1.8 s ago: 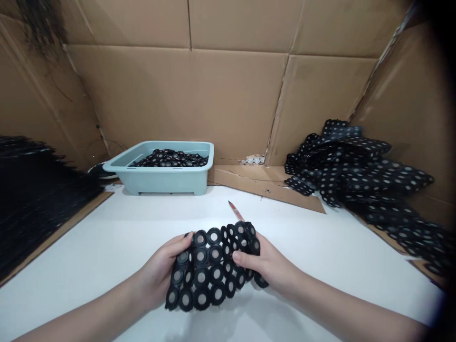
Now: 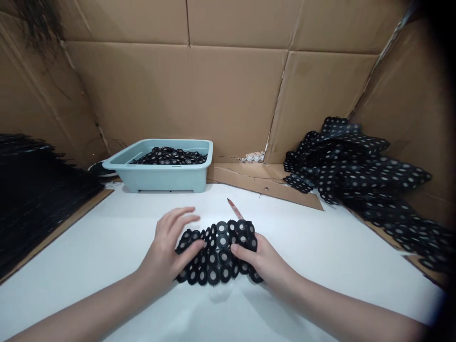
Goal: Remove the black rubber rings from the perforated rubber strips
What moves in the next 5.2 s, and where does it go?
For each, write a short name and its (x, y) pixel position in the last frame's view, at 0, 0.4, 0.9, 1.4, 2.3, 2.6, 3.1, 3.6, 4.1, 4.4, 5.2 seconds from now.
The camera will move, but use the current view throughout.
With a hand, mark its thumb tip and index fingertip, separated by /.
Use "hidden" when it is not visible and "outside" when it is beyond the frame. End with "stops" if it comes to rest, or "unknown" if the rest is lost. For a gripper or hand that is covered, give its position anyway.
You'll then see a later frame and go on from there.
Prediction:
red and clear pen: (237, 211) (237, 211) (237, 211) (242, 220) (271, 212) (273, 211) (252, 234) (243, 234) (241, 237) (238, 240) (234, 234)
left hand: (200, 243)/(201, 223) (218, 271)/(219, 253) (204, 258)/(206, 254) (203, 254)/(208, 246) (205, 258)/(217, 237) (204, 257)/(214, 246) (203, 256)/(210, 261) (208, 266)/(203, 268) (211, 265)/(212, 255) (211, 275)/(211, 256) (211, 259)/(205, 260)

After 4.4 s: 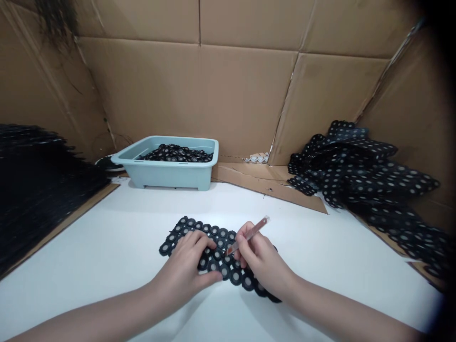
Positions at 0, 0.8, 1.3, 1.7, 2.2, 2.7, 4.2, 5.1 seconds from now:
black perforated rubber ring strip: (219, 256) (220, 253) (215, 261) (216, 262) (216, 264) (210, 266) (208, 271) (210, 267)
red and clear pen: (247, 237) (243, 230) (236, 231) (237, 229) (233, 235) (236, 240) (241, 255) (232, 265)
left hand: (216, 271)/(216, 252) (216, 255)/(209, 256) (197, 266)/(204, 267) (198, 257)/(204, 264) (203, 259)/(216, 251) (202, 242)/(196, 253) (200, 243)/(200, 243) (203, 246)/(204, 249)
right hand: (239, 235)/(239, 245) (235, 229)/(236, 237) (226, 230)/(227, 241) (229, 229)/(229, 239) (227, 241)/(226, 244) (229, 245)/(227, 245) (228, 249)/(228, 250) (221, 251)/(216, 249)

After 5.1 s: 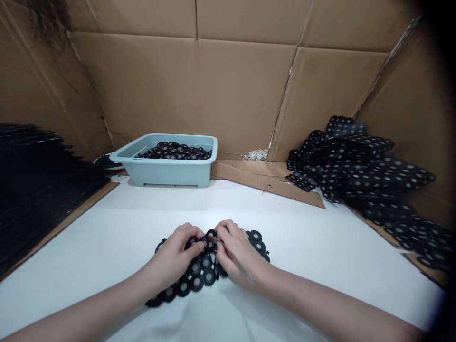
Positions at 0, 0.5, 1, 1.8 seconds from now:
red and clear pen: (231, 259) (228, 264) (256, 233) (241, 255)
left hand: (203, 241)/(204, 245) (191, 216)/(193, 228) (192, 223)/(199, 217) (211, 238)/(218, 236)
right hand: (221, 245)/(215, 244) (221, 255)/(215, 250) (250, 213)/(231, 217) (223, 240)/(218, 240)

